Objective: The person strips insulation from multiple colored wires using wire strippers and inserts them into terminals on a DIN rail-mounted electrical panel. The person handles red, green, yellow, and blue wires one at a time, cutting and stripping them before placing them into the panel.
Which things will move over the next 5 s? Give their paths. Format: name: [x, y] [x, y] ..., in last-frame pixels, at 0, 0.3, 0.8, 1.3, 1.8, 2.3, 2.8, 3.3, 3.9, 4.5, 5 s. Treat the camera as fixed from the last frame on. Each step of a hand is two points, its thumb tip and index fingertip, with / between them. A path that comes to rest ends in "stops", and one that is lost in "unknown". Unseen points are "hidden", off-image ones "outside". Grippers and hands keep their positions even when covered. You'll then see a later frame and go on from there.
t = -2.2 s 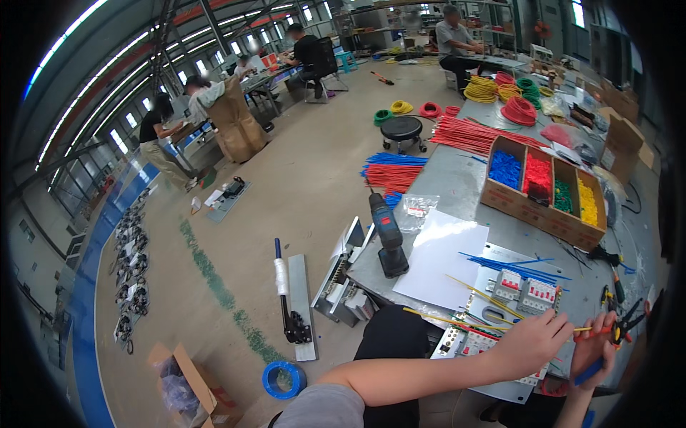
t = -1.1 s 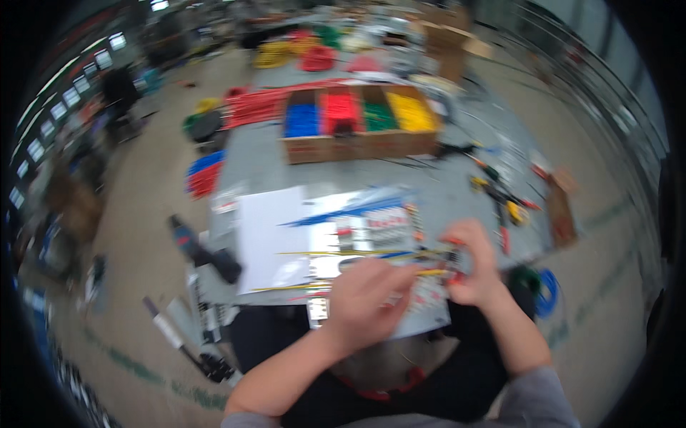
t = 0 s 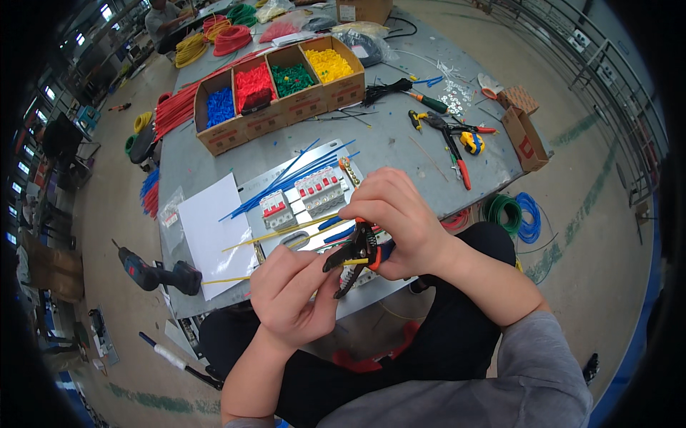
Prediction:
orange and blue wire stripper: [364, 248] [362, 247] [366, 244] [375, 241] [411, 169] [427, 144] [454, 139] [447, 141] [422, 157] [385, 175] [366, 245]
yellow wire: [281, 272] [280, 273] [282, 272] [290, 271] [243, 263] [259, 230] [273, 235] stops
yellow wire: [292, 228] [292, 228] [292, 228] [292, 228] [292, 228] [292, 228] [323, 224] [318, 222] [325, 232] [261, 265] [294, 268]
left hand: [328, 267]/[332, 254] [332, 266]/[337, 248] [331, 268]/[337, 247] [332, 269]/[343, 240] [282, 215]/[283, 200] [331, 212]/[331, 204] [341, 222]/[343, 215] [343, 219]/[341, 215] [337, 238]/[336, 229] [322, 241]/[322, 229] [335, 271]/[330, 257]
right hand: [359, 244]/[348, 212] [363, 247]/[343, 215] [370, 246]/[347, 213] [371, 233]/[366, 214] [393, 154]/[391, 165] [419, 139]/[406, 139] [445, 133]/[430, 135] [437, 137]/[422, 135] [405, 176]/[402, 163] [362, 196]/[359, 172] [365, 249]/[346, 214]

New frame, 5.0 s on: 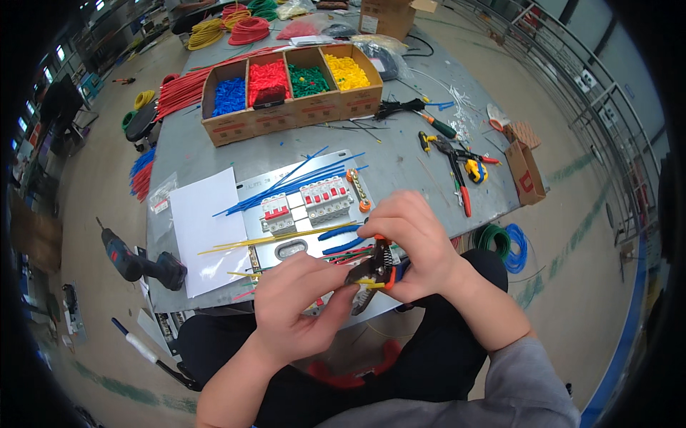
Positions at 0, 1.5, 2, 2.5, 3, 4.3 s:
orange and blue wire stripper: [381, 264] [387, 272] [385, 247] [456, 172] [452, 178] [448, 181]
yellow wire: [302, 280] [306, 284] [281, 259] [263, 247] [280, 240] [280, 240]
green wire: [336, 261] [336, 261] [336, 261] [336, 261] [336, 261] [340, 213]
left hand: [349, 288]/[348, 273] [346, 299]/[363, 274] [336, 251]/[340, 239] [318, 229]/[322, 222] [328, 241]/[326, 234] [292, 247]/[286, 252]
right hand: [377, 267]/[367, 230] [382, 265]/[378, 236] [360, 244]/[372, 235] [448, 162]/[443, 166] [443, 169]/[437, 173] [436, 184]/[424, 177]

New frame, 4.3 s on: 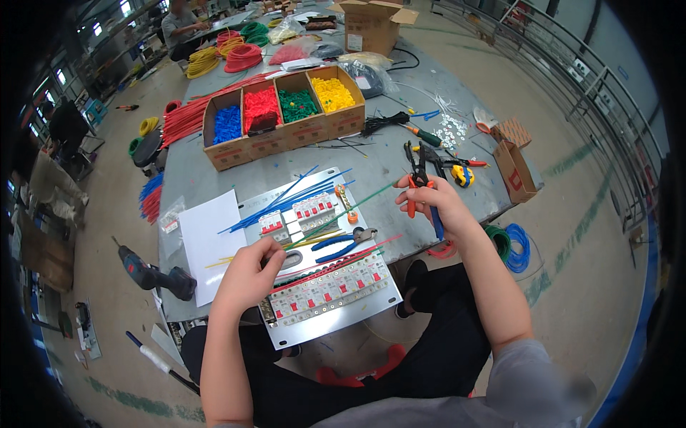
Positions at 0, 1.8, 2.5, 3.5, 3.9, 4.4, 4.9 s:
orange and blue wire stripper: [421, 187] [366, 243] [355, 263] [364, 275] [374, 266] [424, 179] [416, 182]
green wire: [326, 224] [266, 288] [295, 290] [299, 298] [305, 297] [249, 276] [267, 247]
left hand: [284, 255]/[280, 260] [315, 261]/[318, 245] [325, 289]/[329, 275] [327, 300]/[340, 269] [328, 297]/[345, 267] [289, 241]/[290, 225] [331, 242]/[334, 234]
right hand: [409, 190]/[400, 185] [365, 264]/[358, 231] [357, 267]/[334, 229] [357, 273]/[336, 243] [353, 255]/[356, 240] [414, 168]/[406, 172] [402, 181]/[394, 173]

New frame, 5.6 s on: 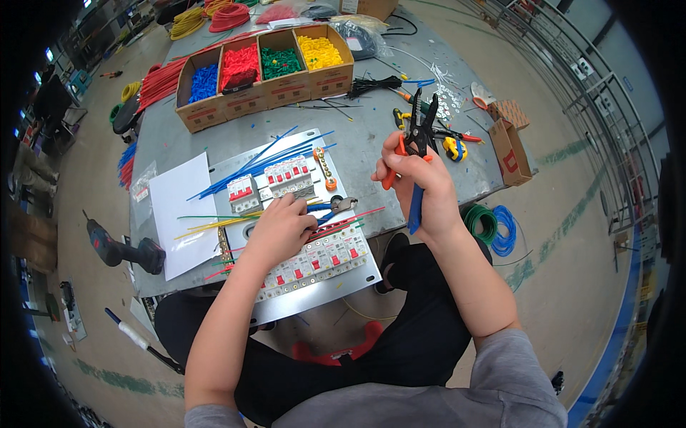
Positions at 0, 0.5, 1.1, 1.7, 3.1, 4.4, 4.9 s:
orange and blue wire stripper: [414, 153] [393, 155] [388, 153] [393, 154] [319, 280] [355, 187] [346, 213]
red wire: [305, 234] [305, 234] [305, 234] [296, 239] [262, 274] [254, 313] [208, 279]
left hand: [310, 233]/[311, 228] [311, 229]/[307, 222] [308, 223]/[309, 216] [315, 229]/[308, 229] [294, 233]/[320, 232] [349, 354]/[368, 339] [291, 260]/[288, 245]
right hand: [394, 155]/[384, 145] [373, 160]/[367, 150] [370, 158]/[366, 147] [372, 164]/[369, 152] [320, 302]/[285, 274] [351, 188]/[330, 187] [348, 235]/[321, 189]

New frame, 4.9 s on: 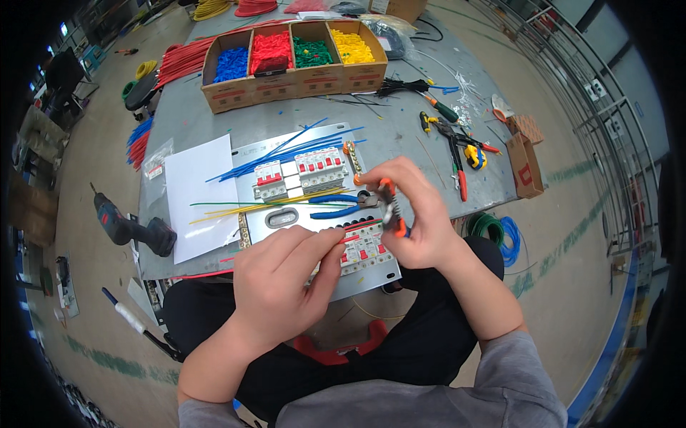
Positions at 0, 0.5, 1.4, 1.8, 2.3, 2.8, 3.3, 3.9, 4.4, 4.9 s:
orange and blue wire stripper: [390, 208] [370, 248] [377, 248] [382, 247] [389, 245] [359, 210] [355, 207] [371, 223] [372, 243] [377, 240]
red wire: [266, 265] [290, 269] [290, 270] [283, 268] [281, 272] [236, 255] [223, 236] [261, 252] [283, 255] [289, 254]
left hand: [336, 250]/[337, 234] [344, 269]/[345, 257] [347, 270]/[351, 256] [341, 274]/[355, 249] [344, 274]/[366, 247] [323, 228]/[329, 205] [317, 205]/[320, 185] [325, 242]/[337, 220] [332, 264]/[342, 245] [335, 260]/[346, 239]
right hand: [388, 230]/[369, 181] [373, 246]/[356, 204] [378, 249]/[357, 207] [376, 249]/[360, 209] [372, 230]/[375, 216] [331, 233]/[341, 227] [339, 219]/[338, 223] [350, 239]/[351, 194] [371, 246]/[363, 204] [373, 246]/[365, 202]

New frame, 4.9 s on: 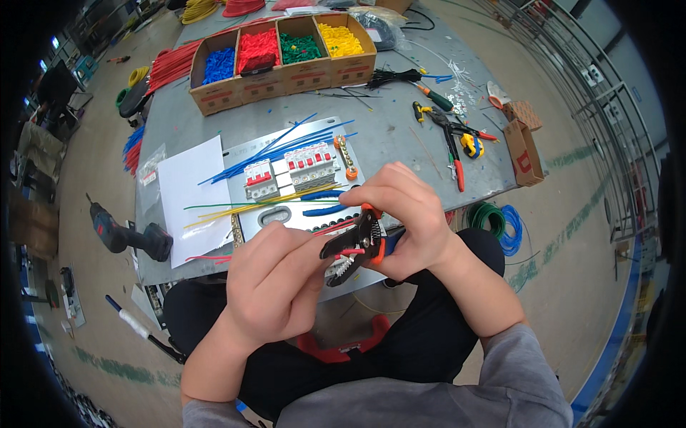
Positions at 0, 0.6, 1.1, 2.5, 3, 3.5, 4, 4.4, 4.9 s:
orange and blue wire stripper: [364, 238] [363, 209] [449, 143] [446, 152] [446, 153] [428, 164] [407, 175] [412, 176] [388, 198]
red wire: [271, 257] [212, 264] [229, 215] [263, 199] stops
red wire: [322, 230] [322, 230] [322, 230] [322, 230] [302, 238] [293, 208] [324, 246] [292, 230] [234, 233]
left hand: [320, 261]/[329, 239] [296, 225]/[299, 208] [307, 198]/[311, 189] [321, 210]/[322, 198] [290, 242]/[286, 236] [285, 224]/[280, 223] [333, 252]/[322, 247] [302, 236]/[299, 229] [306, 213]/[315, 200]
right hand: [362, 243]/[349, 199] [356, 192]/[362, 183] [445, 129]/[433, 132] [436, 144]/[425, 147] [437, 147]/[424, 148] [412, 172]/[401, 169] [388, 196]/[376, 174] [390, 194]/[377, 168] [370, 230]/[354, 198]

